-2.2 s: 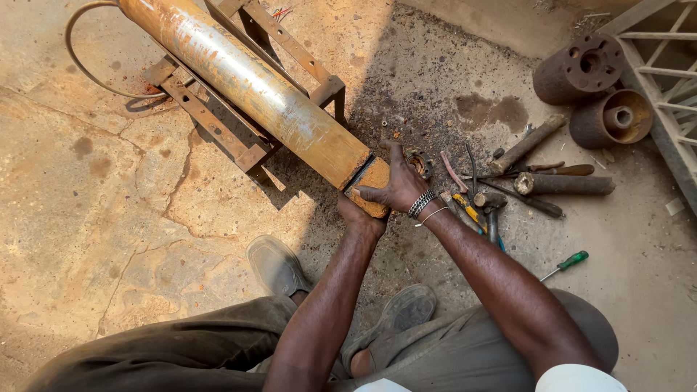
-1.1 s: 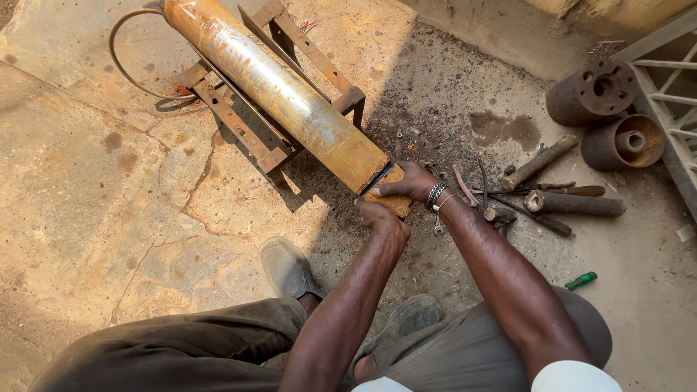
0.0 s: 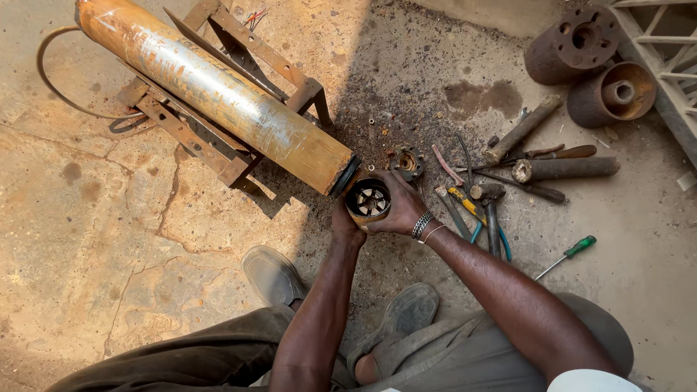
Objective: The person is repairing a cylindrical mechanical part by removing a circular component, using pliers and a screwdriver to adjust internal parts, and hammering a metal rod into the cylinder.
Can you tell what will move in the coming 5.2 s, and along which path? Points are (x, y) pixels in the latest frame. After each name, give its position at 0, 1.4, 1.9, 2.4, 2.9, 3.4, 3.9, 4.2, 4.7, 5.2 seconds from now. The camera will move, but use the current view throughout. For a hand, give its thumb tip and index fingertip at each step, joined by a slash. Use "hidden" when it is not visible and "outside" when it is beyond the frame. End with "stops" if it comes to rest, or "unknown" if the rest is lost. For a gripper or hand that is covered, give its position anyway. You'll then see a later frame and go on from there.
long rusty orange metal cylinder: (216, 94) (216, 88) (208, 69) (209, 67) (202, 61) (242, 72) (307, 128) stops
orange cup-shaped end cap: (368, 200) (380, 130) (370, 113) (376, 104) (397, 103) stops
needle-nose pliers with brown handles: (540, 152) (540, 152) (540, 152) (540, 152) (540, 152) (540, 152) (540, 152) (540, 152) (526, 132) (572, 144)
left hand: (345, 192)/(360, 182) (261, 76)/(249, 67) (275, 82)/(259, 73) (272, 79)/(258, 68) (271, 75)/(260, 65) (306, 56)/(300, 47) (370, 178)/(397, 149) (369, 183)/(387, 152) (363, 153)/(371, 142) (355, 189)/(310, 176)
right hand: (367, 227)/(376, 170) (370, 151)/(395, 106) (360, 132)/(399, 94) (366, 125)/(390, 86) (358, 176)/(363, 147) (379, 208)/(387, 168) (658, 237)/(673, 209) (492, 212)/(512, 190) (517, 159)/(530, 128) (572, 139)/(576, 123)

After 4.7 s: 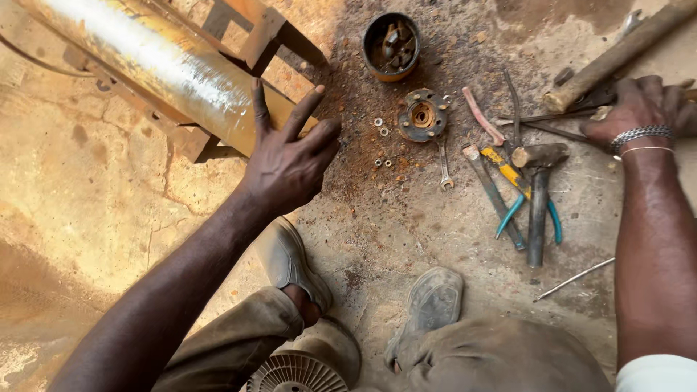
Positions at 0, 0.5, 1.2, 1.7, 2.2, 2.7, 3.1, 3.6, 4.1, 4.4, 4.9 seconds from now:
needle-nose pliers with brown handles: (610, 96) (682, 159) (387, 243) (369, 238) (370, 236) (362, 240) (357, 236) (347, 215) (344, 215) stops
left hand: (329, 152)/(343, 135) (310, 208)/(247, 192) (265, 196)/(297, 156) (274, 199)/(313, 159) (296, 169)/(304, 161) (279, 205)/(309, 162) (296, 178)/(312, 170) (290, 189)/(315, 166) (292, 189)/(311, 168) (296, 185)/(316, 168) (289, 191)/(314, 165)
right hand: (587, 136)/(619, 87) (684, 147)/outside (389, 261)/(384, 232) (371, 275)/(376, 227) (377, 273)/(367, 238) (375, 281)/(363, 239) (373, 275)/(360, 239) (377, 254)/(364, 214) (371, 254)/(359, 217) stops

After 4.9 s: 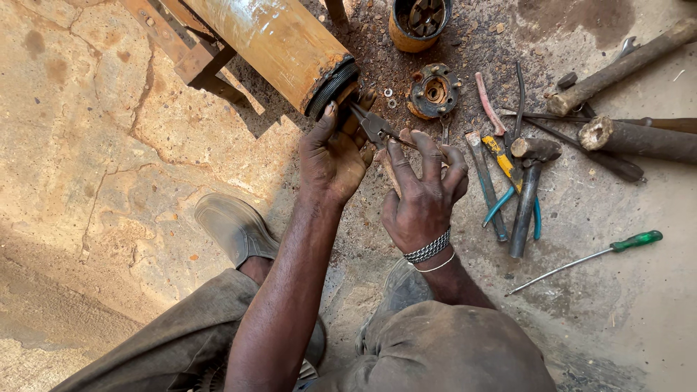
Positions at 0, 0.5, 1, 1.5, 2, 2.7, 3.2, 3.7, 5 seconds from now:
needle-nose pliers with brown handles: (387, 138) (387, 139) (387, 143) (391, 142) (393, 148) (391, 151) (404, 163) (381, 172) (381, 172)
green-handled screwdriver: (588, 257) (588, 257) (588, 257) (588, 257) (588, 257) (588, 257) (588, 257) (621, 255) (495, 270)
large pliers with one pink handle: (509, 126) (509, 126) (509, 126) (509, 126) (509, 126) (509, 126) (509, 126) (509, 126) (567, 118)
left hand: (327, 107)/(353, 86) (333, 105)/(354, 92) (337, 106)/(355, 92) (340, 107)/(358, 100) (340, 110)/(353, 91) (339, 112)/(352, 96) (389, 155)/(379, 145) (420, 191)/(413, 171) (514, 252)/(532, 209)
right hand: (402, 193)/(396, 146) (395, 200)/(393, 149) (393, 199)/(391, 153) (397, 197)/(399, 148) (402, 201)/(397, 155) (416, 190)/(404, 156) (431, 190)/(448, 161) (593, 246)/(625, 250) (530, 104)/(557, 89)

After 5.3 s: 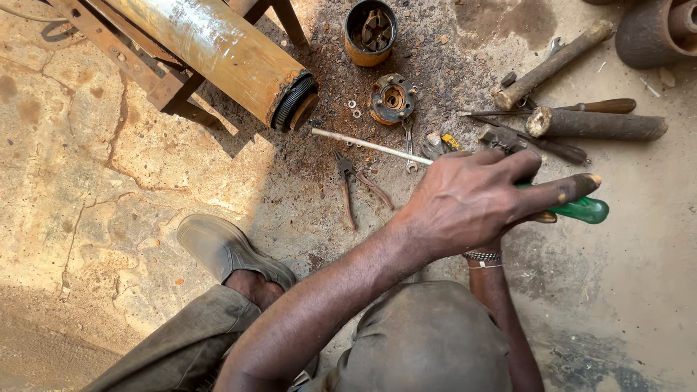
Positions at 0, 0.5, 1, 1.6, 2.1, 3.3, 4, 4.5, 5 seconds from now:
green-handled screwdriver: (457, 169) (459, 146) (450, 152) (445, 156) (442, 156) (446, 156) (439, 155) (436, 156) (427, 153)
large pliers with one pink handle: (470, 152) (448, 216) (474, 213) (507, 193) (509, 192) (491, 200) (546, 186) (541, 192) (562, 214)
left hand: (544, 213)/(589, 185) (539, 186)/(574, 155) (519, 192)/(539, 161) (515, 197)/(541, 167) (510, 193)/(536, 168) (512, 192)/(542, 170) (505, 190)/(530, 167) (500, 194)/(526, 170) (493, 193)/(512, 167)
right hand: (502, 199)/(519, 179) (430, 207)/(413, 204) (461, 228)/(474, 187) (475, 235)/(488, 197) (478, 237)/(499, 185) (465, 238)/(481, 186) (502, 206)/(564, 169) (503, 219)/(562, 183) (509, 229)/(577, 199)

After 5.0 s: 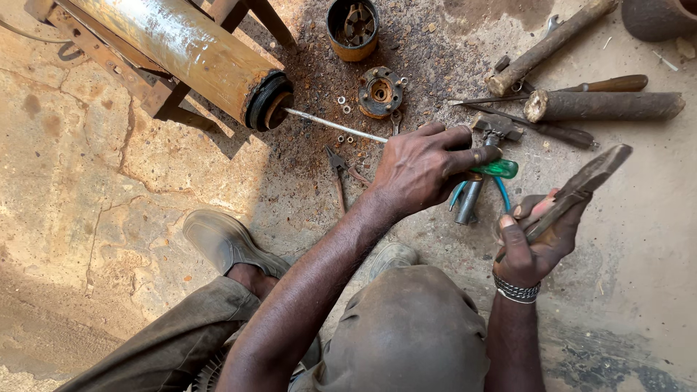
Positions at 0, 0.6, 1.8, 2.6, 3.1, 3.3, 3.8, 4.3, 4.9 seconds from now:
large pliers with one pink handle: (566, 199) (539, 194) (635, 219) (516, 195) (537, 176) (532, 175) (509, 189) (528, 171) (542, 176)
left hand: (479, 181)/(496, 152) (485, 177)/(502, 145) (486, 173)/(499, 139) (487, 171)/(498, 137) (484, 179)/(501, 147) (480, 181)/(499, 155) (476, 175)/(495, 149) (467, 166)/(488, 150) (462, 158)/(484, 144)
right hand: (505, 218)/(575, 181) (489, 221)/(553, 179) (544, 203)/(593, 171) (468, 228)/(526, 176) (481, 208)/(549, 163) (480, 206)/(548, 163) (484, 217)/(540, 174) (486, 199)/(546, 154) (492, 207)/(557, 163)

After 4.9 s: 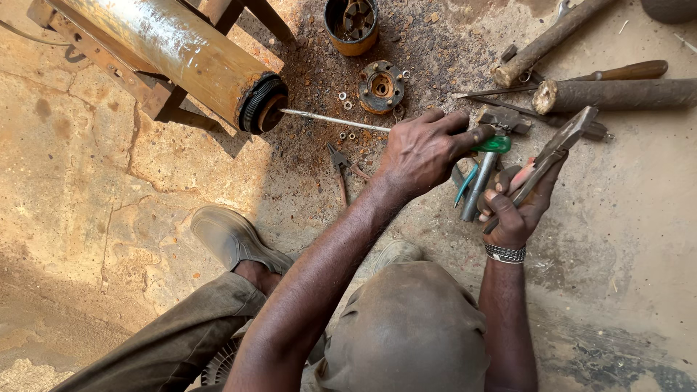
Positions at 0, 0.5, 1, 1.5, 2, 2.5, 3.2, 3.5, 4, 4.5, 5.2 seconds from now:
green-handled screwdriver: (397, 131) (403, 131) (411, 132) (409, 131) (409, 132) (420, 140) (194, 246) (202, 227) (214, 196) (202, 171) (182, 129)
large pliers with one pink handle: (546, 163) (517, 166) (542, 160) (634, 195) (554, 160) (525, 168) (271, 207) (152, 311) (174, 324) (192, 310) (239, 307)
left hand: (465, 144)/(488, 130) (477, 151)/(498, 130) (469, 149)/(493, 127) (468, 146)/(497, 125) (465, 139)/(499, 121) (493, 160)/(508, 131) (232, 245)/(227, 221) (231, 227)/(214, 199) (243, 221)/(233, 190) (243, 207)/(237, 174) (224, 170)/(213, 151)
right hand: (493, 195)/(562, 150) (469, 199)/(531, 150) (485, 187)/(559, 141) (560, 186)/(618, 157) (501, 191)/(574, 143) (474, 199)/(532, 150) (324, 223)/(244, 249) (217, 302)/(105, 361) (231, 324)/(131, 362) (241, 314)/(153, 329) (314, 299)/(166, 384)

